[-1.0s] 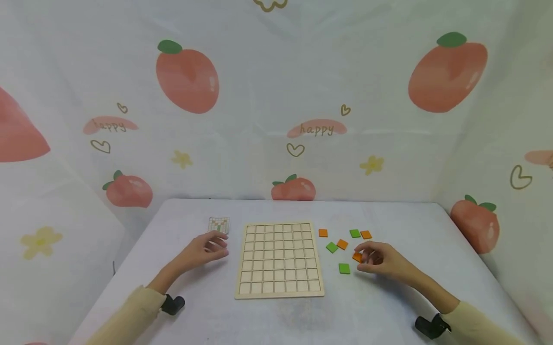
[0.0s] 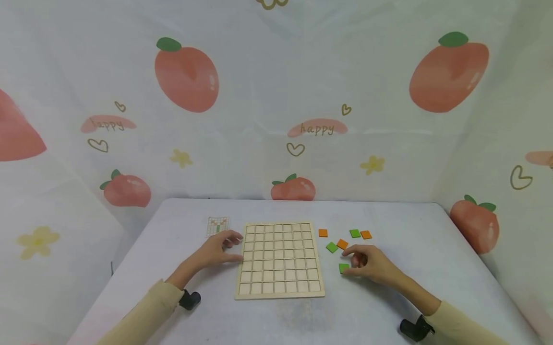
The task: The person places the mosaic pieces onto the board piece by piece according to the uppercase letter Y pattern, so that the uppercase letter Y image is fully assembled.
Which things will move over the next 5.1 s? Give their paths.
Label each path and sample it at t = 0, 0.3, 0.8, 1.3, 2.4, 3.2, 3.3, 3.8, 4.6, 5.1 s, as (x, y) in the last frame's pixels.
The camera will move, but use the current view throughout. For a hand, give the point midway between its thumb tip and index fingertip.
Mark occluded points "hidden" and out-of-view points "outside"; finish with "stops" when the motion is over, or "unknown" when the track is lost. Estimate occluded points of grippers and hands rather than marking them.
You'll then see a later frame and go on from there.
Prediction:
green square mosaic tile: (344, 268) (344, 268) (344, 268) (343, 267) (328, 261) (318, 264) (314, 264) (300, 268) (284, 272) (280, 274)
right hand: (342, 267) (342, 269) (343, 273) (342, 272) (326, 266) (314, 269) (311, 269) (295, 272) (279, 276) (275, 279)

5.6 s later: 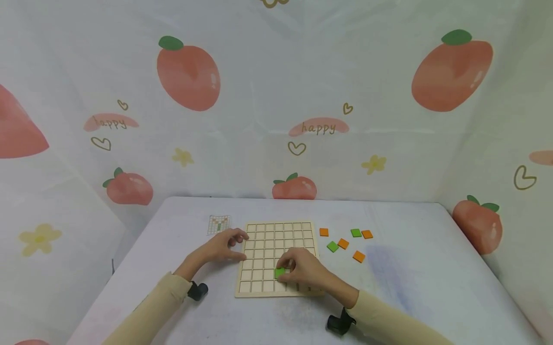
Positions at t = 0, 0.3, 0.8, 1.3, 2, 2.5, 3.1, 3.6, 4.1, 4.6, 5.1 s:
right hand: (274, 278) (274, 278) (284, 274) (310, 268) (338, 253) (336, 249) (328, 251) (330, 251) (330, 250) (328, 247) (323, 245)

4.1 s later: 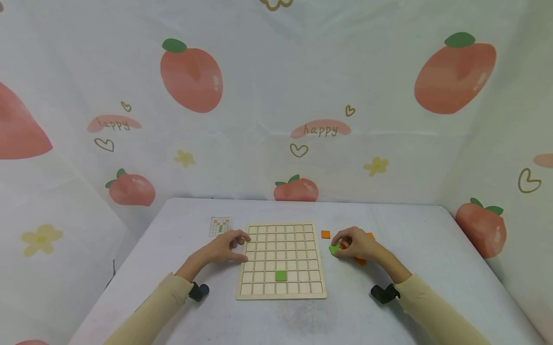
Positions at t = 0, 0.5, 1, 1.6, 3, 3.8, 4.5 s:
green square mosaic tile: (334, 249) (331, 246) (327, 243) (310, 245) (283, 262) stops
right hand: (332, 253) (330, 249) (325, 247) (307, 248) (277, 267) stops

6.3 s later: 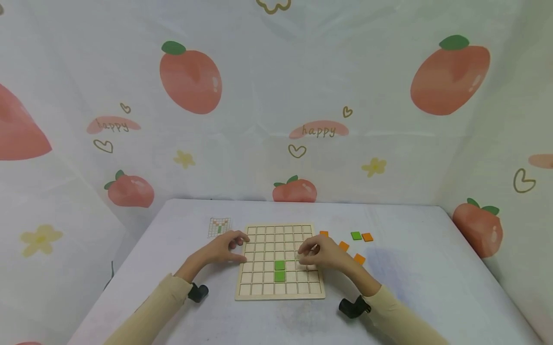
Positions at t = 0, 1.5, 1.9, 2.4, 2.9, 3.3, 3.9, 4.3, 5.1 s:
green square mosaic tile: (356, 236) (356, 236) (356, 236) (356, 236) (356, 235) (355, 235) (343, 228) (330, 233) (308, 247)
right hand: (297, 261) (362, 245) (361, 238) (356, 235) (354, 238) (353, 238) (340, 232) (327, 236) (304, 251)

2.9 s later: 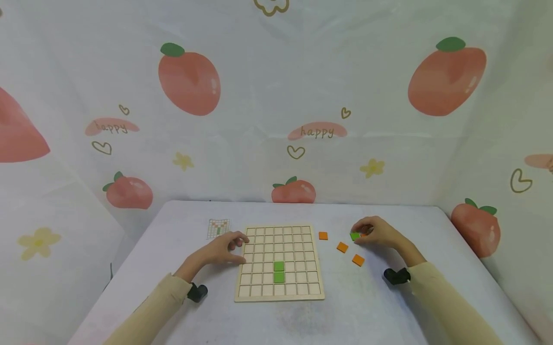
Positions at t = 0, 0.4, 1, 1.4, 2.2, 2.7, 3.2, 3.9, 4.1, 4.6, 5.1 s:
green square mosaic tile: (355, 236) (354, 235) (342, 228) (330, 233) (307, 248) (297, 251) (288, 251) (279, 253) stops
right hand: (353, 239) (352, 238) (339, 233) (326, 237) (303, 252) (292, 256) (282, 255) (273, 257) stops

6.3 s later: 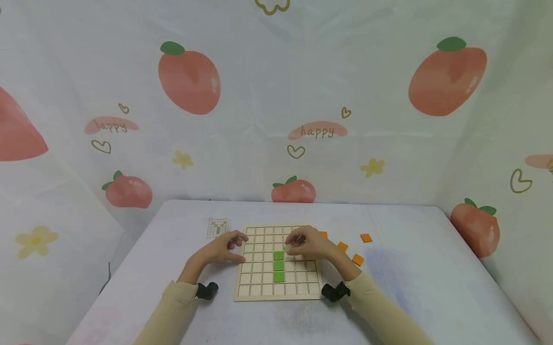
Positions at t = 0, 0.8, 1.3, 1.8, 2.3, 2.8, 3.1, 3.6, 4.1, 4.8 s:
orange square mosaic tile: (324, 235) (324, 235) (323, 236) (323, 235) (323, 235) (323, 235) (322, 240) (316, 245) (299, 245) (277, 242)
right hand: (285, 252) (321, 237) (318, 238) (319, 238) (319, 237) (320, 238) (320, 243) (313, 249) (295, 249) (271, 246)

